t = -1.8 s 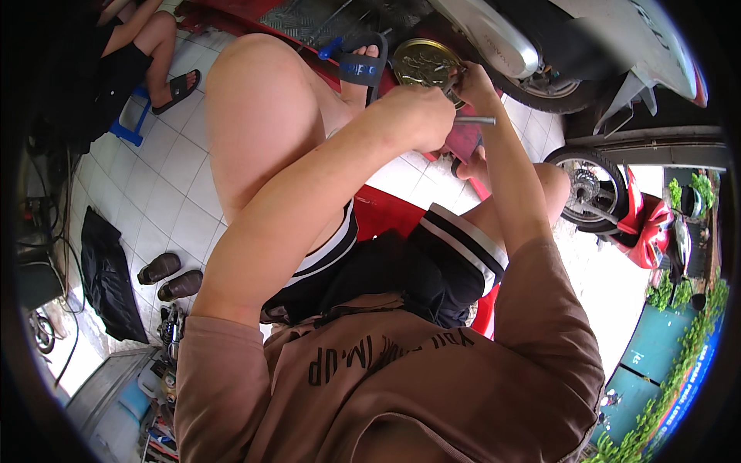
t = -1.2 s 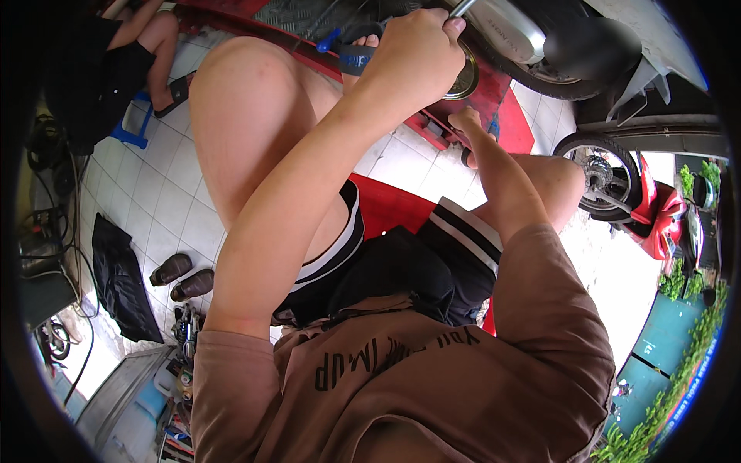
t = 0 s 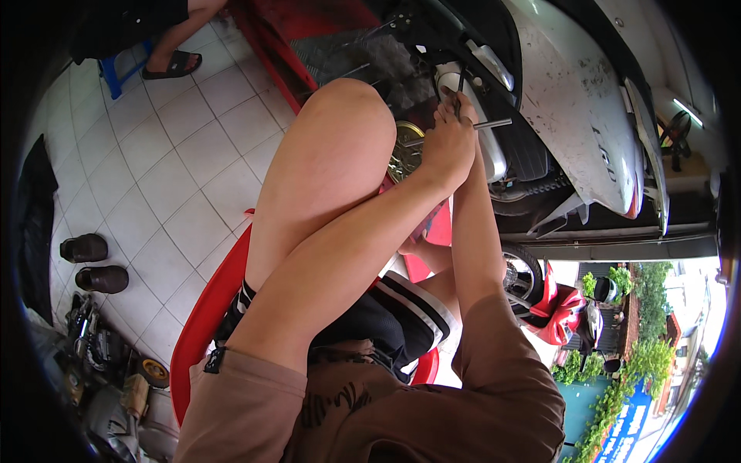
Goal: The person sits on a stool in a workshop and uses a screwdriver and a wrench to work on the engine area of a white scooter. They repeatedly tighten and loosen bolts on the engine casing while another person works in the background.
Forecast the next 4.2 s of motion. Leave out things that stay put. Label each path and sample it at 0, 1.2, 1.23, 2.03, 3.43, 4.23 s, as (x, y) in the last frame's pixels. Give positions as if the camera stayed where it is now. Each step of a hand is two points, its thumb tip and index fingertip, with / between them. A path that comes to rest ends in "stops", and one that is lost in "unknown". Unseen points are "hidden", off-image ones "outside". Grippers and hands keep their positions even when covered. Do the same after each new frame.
metal T-handle socket wrench: (459, 120) (432, 107) (428, 99) (413, 86) (439, 78) (421, 77)
left hand: (458, 133)/(455, 115) (429, 90)/(434, 94) (427, 85)/(432, 89) (443, 114)/(415, 78) (462, 113)/(451, 73) (459, 99)/(473, 65)
right hand: (454, 88)/(439, 88) (447, 98)/(437, 94) (447, 96)/(437, 90) (440, 90)/(427, 88) (428, 85)/(418, 87) (421, 66)/(412, 75)

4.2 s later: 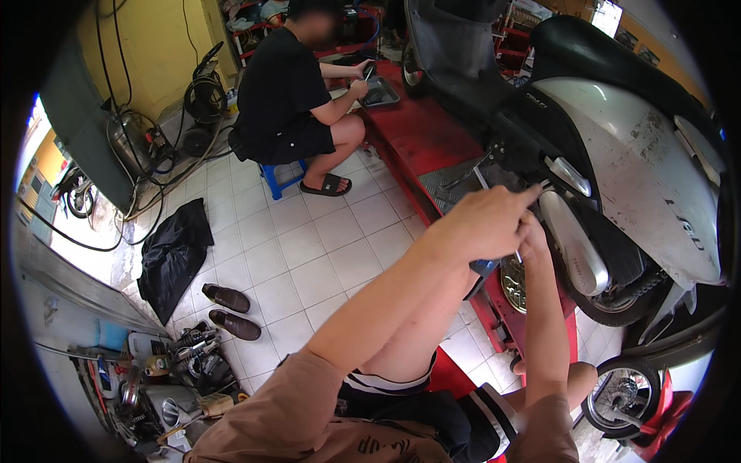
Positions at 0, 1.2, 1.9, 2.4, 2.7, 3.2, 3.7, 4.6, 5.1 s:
metal T-handle socket wrench: (505, 211) (520, 198) (503, 199) (520, 193) (527, 201) (525, 200) (510, 202) (519, 201) (523, 198)
left hand: (521, 227)/(534, 192) (507, 245)/(515, 207) (483, 242)/(486, 221) (494, 199)/(493, 193) (504, 239)/(514, 215) (490, 234)/(492, 202) (492, 250)/(505, 234) (492, 215)/(487, 214) (509, 239)/(523, 226)
right hand: (514, 197)/(508, 206) (520, 187)/(513, 188) (522, 191)/(516, 189) (518, 195)/(510, 196) (512, 196)/(506, 200) (526, 192)/(521, 202) (528, 192)/(521, 198) (530, 195)/(518, 198) (540, 191)/(531, 192)

